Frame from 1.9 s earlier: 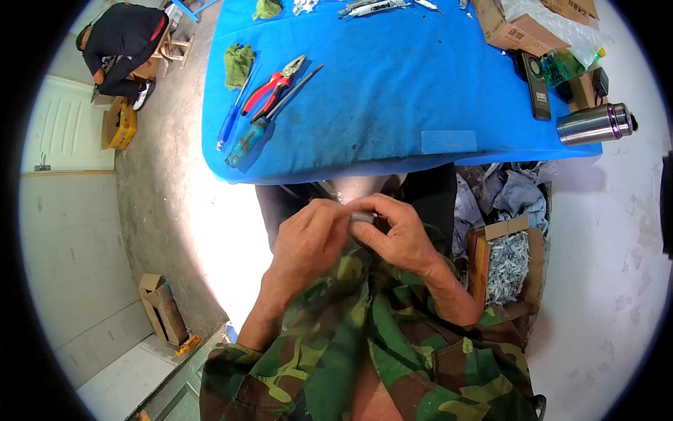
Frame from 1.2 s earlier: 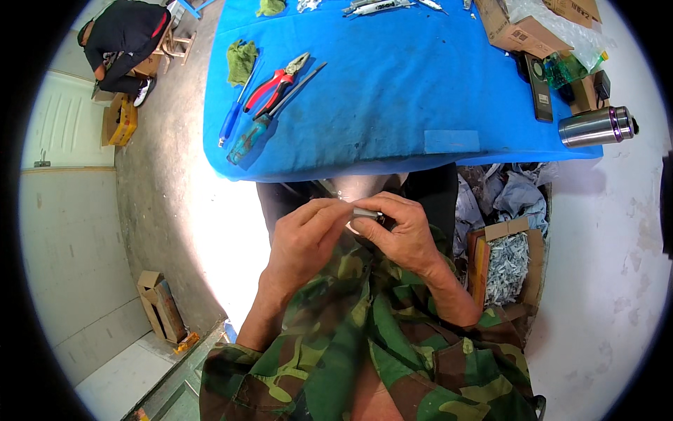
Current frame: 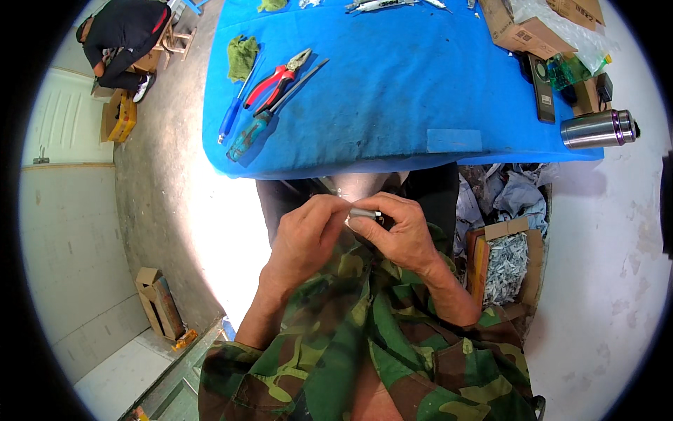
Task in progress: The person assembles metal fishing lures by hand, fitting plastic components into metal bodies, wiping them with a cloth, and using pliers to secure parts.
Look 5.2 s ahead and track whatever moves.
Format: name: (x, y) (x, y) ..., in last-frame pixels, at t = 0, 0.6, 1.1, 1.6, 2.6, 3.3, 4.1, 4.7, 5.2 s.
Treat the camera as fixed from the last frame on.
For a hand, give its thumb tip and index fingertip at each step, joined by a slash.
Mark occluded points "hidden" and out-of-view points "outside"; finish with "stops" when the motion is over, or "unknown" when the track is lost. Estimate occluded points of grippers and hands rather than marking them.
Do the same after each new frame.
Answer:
small silver cylindrical motor: (364, 215) (363, 213) (369, 218) (389, 203) (379, 206) (379, 211) (386, 207) (381, 205) (360, 206)
left hand: (342, 214)/(343, 205) (344, 218)/(340, 214) (328, 206)/(326, 205) (331, 200)/(331, 193) (355, 208)/(358, 201) (354, 210)/(357, 203) (338, 201)/(343, 191) (370, 222)/(374, 197) (359, 216)/(355, 193)
right hand: (354, 223)/(355, 206) (354, 223)/(353, 206) (364, 226)/(362, 209) (389, 214)/(378, 194) (370, 216)/(368, 198) (368, 219)/(369, 203) (376, 218)/(377, 196) (383, 208)/(375, 197) (375, 202)/(361, 183)

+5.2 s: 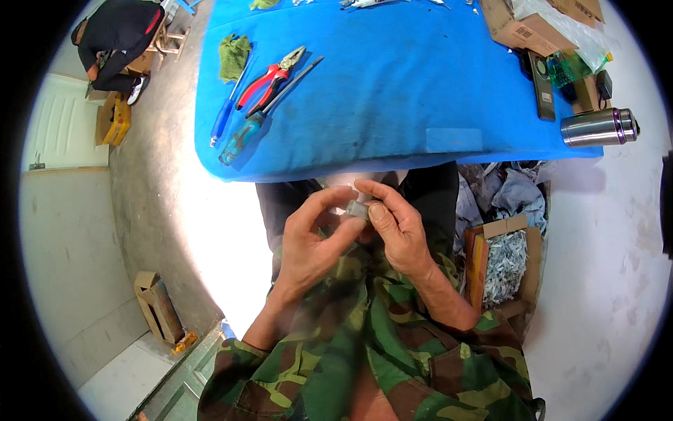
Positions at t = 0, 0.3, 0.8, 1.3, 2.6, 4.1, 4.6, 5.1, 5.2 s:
small silver cylindrical motor: (357, 209) (340, 209) (258, 192) hidden hidden hidden hidden hidden hidden
left hand: (356, 220)/(352, 196) (342, 215)/(344, 197) (244, 192)/(263, 179) (257, 240)/(264, 242) (209, 111)/(211, 109) (199, 115)/(206, 128) stops
right hand: (373, 206)/(358, 186) (369, 203)/(347, 191) (408, 170)/(398, 160) (439, 103)/(443, 89) (442, 109)/(448, 93) (421, 112)/(427, 95) stops

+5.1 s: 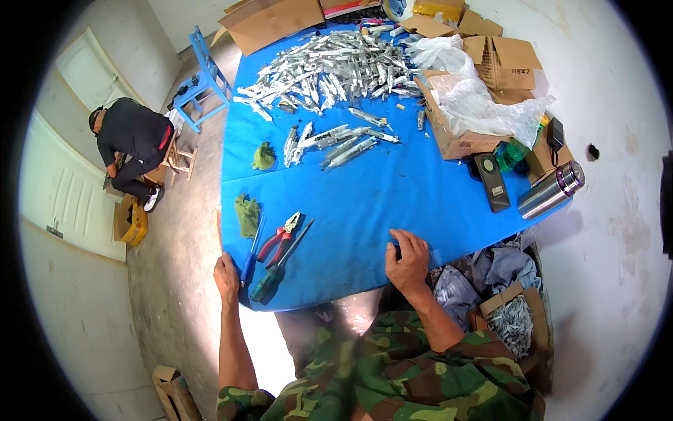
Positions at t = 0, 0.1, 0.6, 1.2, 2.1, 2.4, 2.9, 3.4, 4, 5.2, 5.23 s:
long white plastic and metal assembly: (330, 134) (330, 134) (330, 134) (330, 134) (324, 141) (330, 161) (358, 255) (363, 265) (360, 277) (352, 301) (349, 307)
left hand: (225, 253)/(231, 264) (224, 253)/(230, 264) (225, 254)/(232, 260) (228, 253)/(234, 260) (229, 255)/(237, 263) (229, 252)/(237, 259) (214, 253)/(219, 258) (323, 304)/(316, 291) (359, 319)/(348, 302) (334, 318)/(323, 304) (335, 320)/(325, 305)
right hand: (392, 245)/(393, 231) (391, 246)/(393, 231) (392, 244)/(393, 232) (359, 155)/(359, 148) (339, 140)/(333, 130) (347, 173)/(346, 171) (376, 259)/(353, 257) (372, 272)/(353, 265) (366, 283)/(353, 269) (366, 323)/(367, 308) (364, 322)/(363, 304)

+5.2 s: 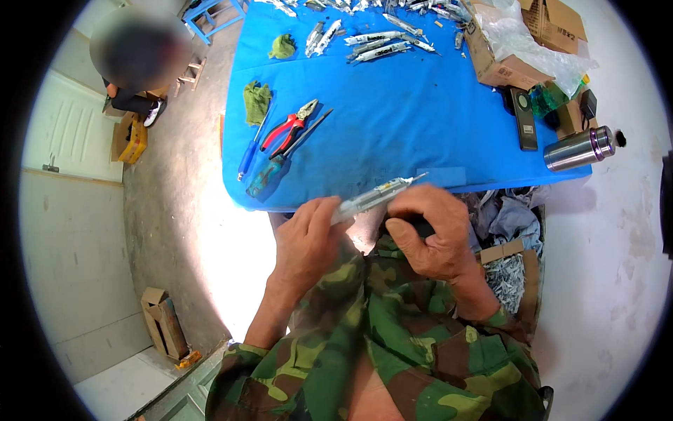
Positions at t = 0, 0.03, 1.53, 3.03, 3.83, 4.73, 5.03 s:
long white plastic and metal assembly: (370, 199) (368, 202) (346, 208) (407, 185) (406, 191) (396, 204) (412, 224)
short white plastic housing piece: hidden hidden hidden (303, 204) (294, 184) (297, 168) (454, 218)
left hand: (343, 220)/(335, 198) (344, 222)/(336, 200) (353, 223)/(319, 213) (294, 185)/(311, 194) (278, 178)/(291, 171) (289, 152)/(299, 153) (442, 210)/(444, 199)
right hand: (387, 225)/(392, 205) (384, 223)/(387, 199) (358, 219)/(364, 201) (402, 201)/(391, 174) (398, 205)/(398, 179) (390, 214)/(386, 205) (403, 225)/(401, 213)

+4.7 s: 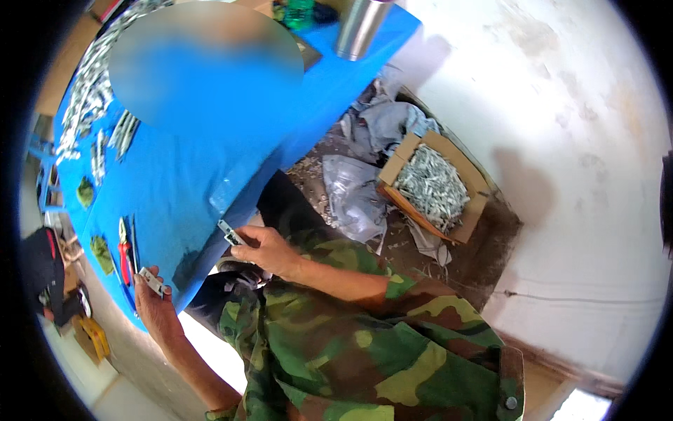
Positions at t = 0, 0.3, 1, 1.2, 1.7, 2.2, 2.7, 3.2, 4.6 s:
long white plastic and metal assembly: (232, 236) (261, 237) (259, 236) (248, 257) (246, 288) (242, 281) (237, 278) (249, 290) (265, 278)
short white plastic housing piece: (153, 281) (267, 212) hidden hidden hidden hidden hidden hidden hidden
left hand: (136, 278)/(145, 269) (241, 223)/(244, 205) (240, 258)/(235, 248) (246, 275)/(240, 264) (236, 296)/(238, 290) (231, 290)/(237, 285) (235, 289)/(238, 289) (243, 293)/(241, 289) (220, 298)/(223, 292)
right hand: (233, 250)/(228, 243) (253, 246)/(248, 236) (256, 255)/(252, 243) (250, 278)/(244, 258) (255, 294)/(237, 279) (250, 292)/(239, 276) (243, 277)/(234, 279) (249, 274)/(231, 276) (245, 280)/(243, 278)

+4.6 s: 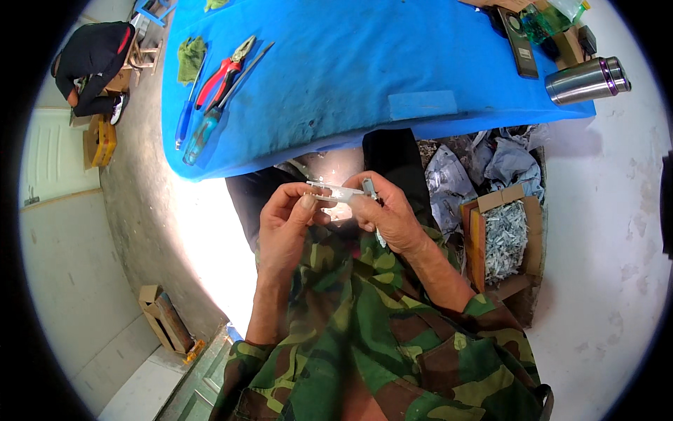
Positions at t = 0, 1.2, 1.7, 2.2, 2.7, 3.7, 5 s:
long white plastic and metal assembly: (374, 210) (491, 226) (477, 215) (394, 183) (373, 179) (368, 212) (376, 189)
thin white plastic frame strip: (334, 193) (506, 194) hidden hidden hidden hidden hidden
left hand: (309, 195)/(314, 190) (319, 197)/(325, 201) (338, 192)/(341, 195) (380, 217)/(372, 198) (364, 214)/(359, 203) (340, 202)/(345, 194) (329, 188)/(333, 189)
right hand: (354, 197)/(347, 193) (506, 197)/(504, 198) (497, 200)/(490, 195) (416, 154)/(392, 142) (376, 182)/(362, 157) (367, 196)/(339, 184) (359, 207)/(353, 183)

